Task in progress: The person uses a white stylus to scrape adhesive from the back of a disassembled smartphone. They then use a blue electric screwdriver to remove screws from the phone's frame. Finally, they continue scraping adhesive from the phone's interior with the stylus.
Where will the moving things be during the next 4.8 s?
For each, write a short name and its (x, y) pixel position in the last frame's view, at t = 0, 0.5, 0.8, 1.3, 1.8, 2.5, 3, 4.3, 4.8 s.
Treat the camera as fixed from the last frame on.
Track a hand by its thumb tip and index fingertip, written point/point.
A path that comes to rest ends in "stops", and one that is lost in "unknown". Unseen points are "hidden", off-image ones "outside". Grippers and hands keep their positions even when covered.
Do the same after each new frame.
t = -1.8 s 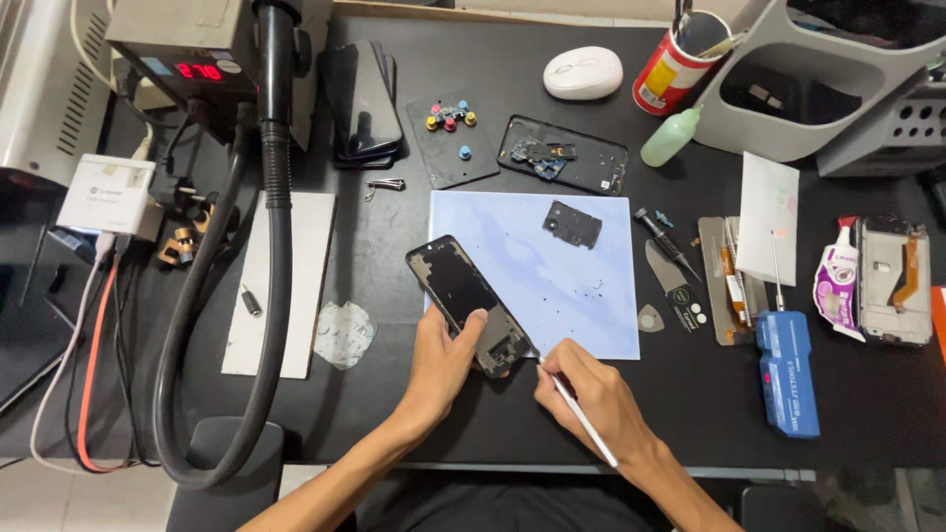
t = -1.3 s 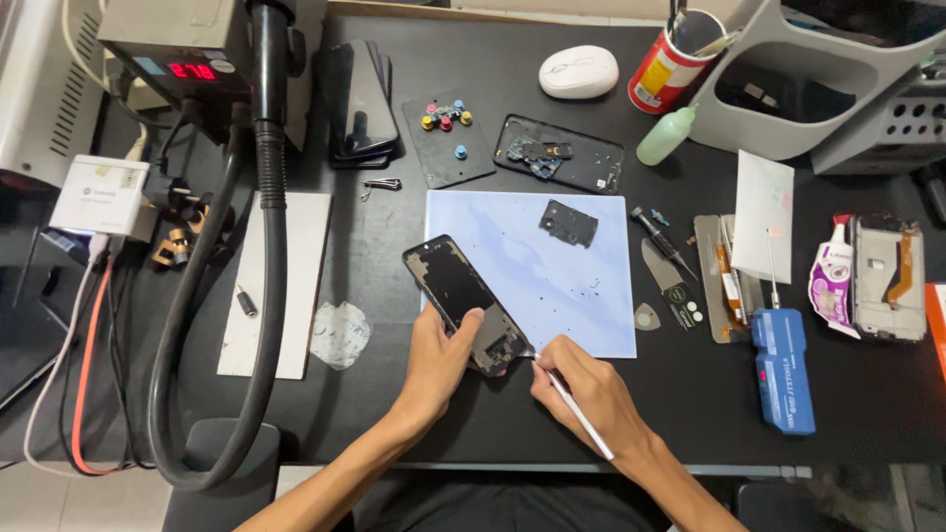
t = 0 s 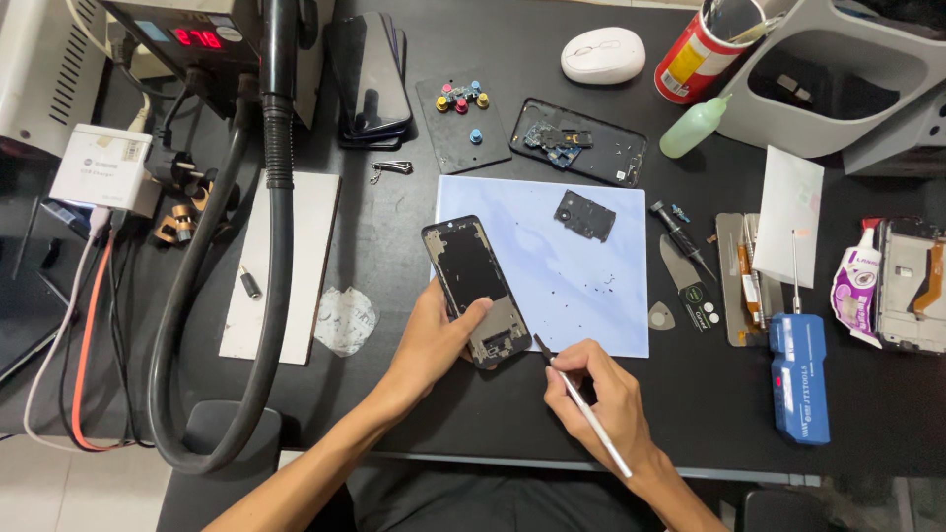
white stylus-like scraping tool: (584, 408) (577, 408) (573, 405) (572, 405) (571, 396) (567, 383) (565, 413) (565, 400) (567, 401)
right hand: (550, 375)/(563, 366) (544, 376)/(556, 368) (542, 373)/(552, 363) (542, 371)/(550, 361) (545, 369)/(556, 363) (541, 359)/(549, 348) (534, 382)/(544, 369) (536, 370)/(542, 363) (536, 365)/(543, 358)

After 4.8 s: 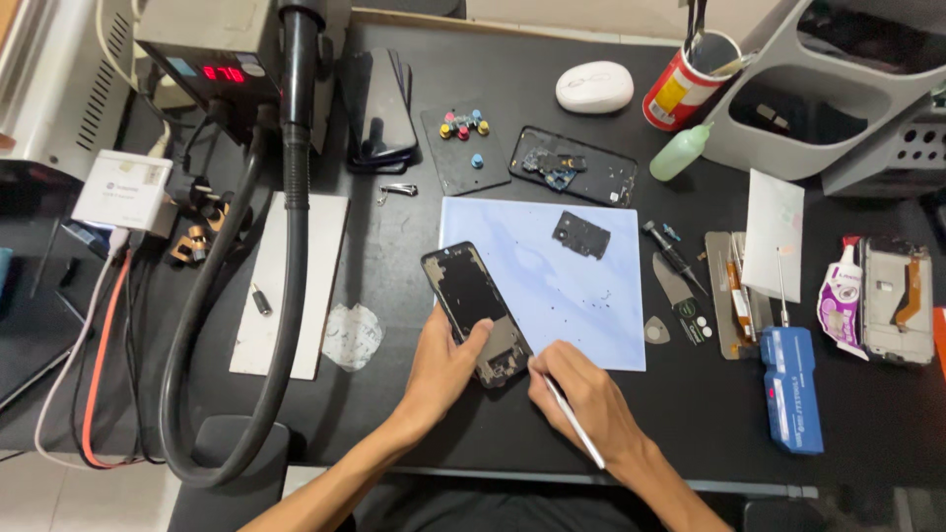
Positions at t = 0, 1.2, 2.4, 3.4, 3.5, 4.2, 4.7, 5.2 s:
disassembled phone frame: (476, 315) (474, 313) (480, 319) (494, 324) stops
white stylus-like scraping tool: (568, 411) (570, 416) (573, 399) (572, 399) (589, 400) (588, 404) (586, 402) (594, 418)
left hand: (487, 320)/(479, 291) (484, 320)/(474, 290) (488, 326)/(480, 301) (480, 360)/(503, 318) (475, 367)/(498, 324) (472, 365)/(498, 324) (469, 366)/(499, 324) (464, 369)/(498, 324)
right hand: (537, 377)/(544, 370) (536, 382)/(545, 373) (546, 369)/(552, 360) (540, 398)/(543, 357) (557, 389)/(555, 352) (562, 385)/(571, 373) (560, 385)/(567, 375) (564, 394)/(571, 381)

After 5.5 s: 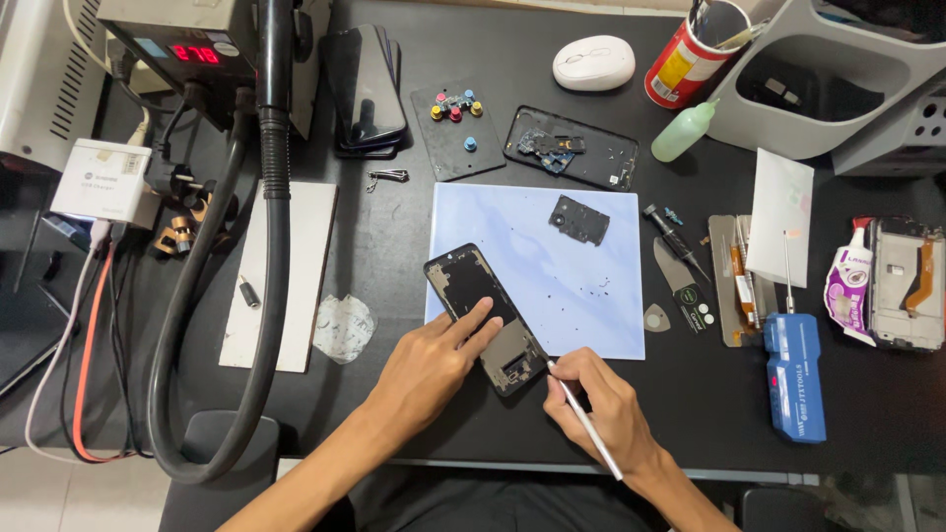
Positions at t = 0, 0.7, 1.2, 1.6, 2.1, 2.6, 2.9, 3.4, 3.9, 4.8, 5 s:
white stylus-like scraping tool: (582, 417) (578, 414) (572, 405) (577, 409) (569, 399) (583, 399) (582, 401) (573, 390) (576, 394) (571, 406) (568, 401)

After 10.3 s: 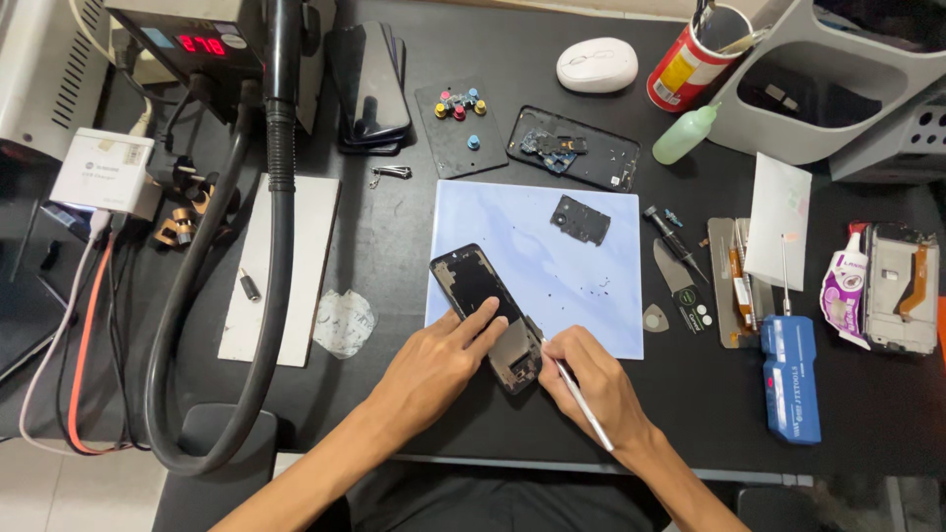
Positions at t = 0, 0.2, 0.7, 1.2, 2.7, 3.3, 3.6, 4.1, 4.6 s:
disassembled phone frame: (488, 318) (488, 318) (487, 318) (492, 316) (526, 336) (524, 338) (521, 340) (523, 360) (521, 341)
white stylus-like scraping tool: (572, 386) (573, 390) (572, 387) (588, 355) (589, 357) (606, 359) (635, 353) (635, 345) (623, 370)
left hand: (464, 361)/(495, 317) (467, 361)/(496, 316) (464, 362)/(495, 318) (464, 355)/(501, 315) (497, 383)/(536, 342) (497, 380)/(536, 340) (494, 365)/(524, 337) (497, 377)/(524, 358) (491, 371)/(526, 338)
right hand: (546, 364)/(552, 355) (548, 365)/(554, 356) (546, 364)/(549, 348) (561, 335)/(556, 318) (571, 332)/(575, 333) (590, 329)/(593, 332) (608, 312)/(623, 334) (606, 311)/(611, 324) (593, 348)/(584, 349)

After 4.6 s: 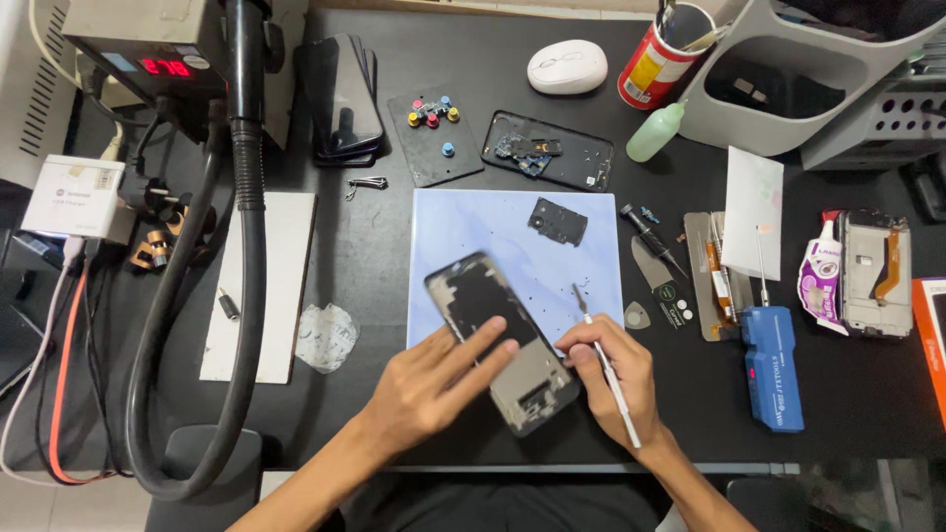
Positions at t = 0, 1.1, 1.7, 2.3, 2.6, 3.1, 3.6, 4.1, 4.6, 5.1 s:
disassembled phone frame: (503, 343) (502, 348) (495, 332) (485, 321) stops
white stylus-like scraping tool: (606, 365) (621, 354) (610, 377) (580, 370) (575, 366) (555, 383) (546, 389) (593, 329) (572, 349) (568, 354)
left hand: (475, 375)/(506, 340) (475, 377)/(499, 346) (473, 376)/(504, 337) (475, 358)/(493, 323) (472, 359)/(492, 323) (469, 360)/(491, 322) (468, 361)/(489, 323) (459, 359)/(489, 328) stops
right hand: (576, 346)/(567, 347) (607, 320)/(571, 321) (579, 352)/(588, 338) (550, 351)/(555, 340) (544, 347)/(552, 338) (532, 356)/(537, 341) (530, 368)/(527, 349) (558, 329)/(550, 313) (540, 341)/(537, 328) (538, 337)/(535, 324)

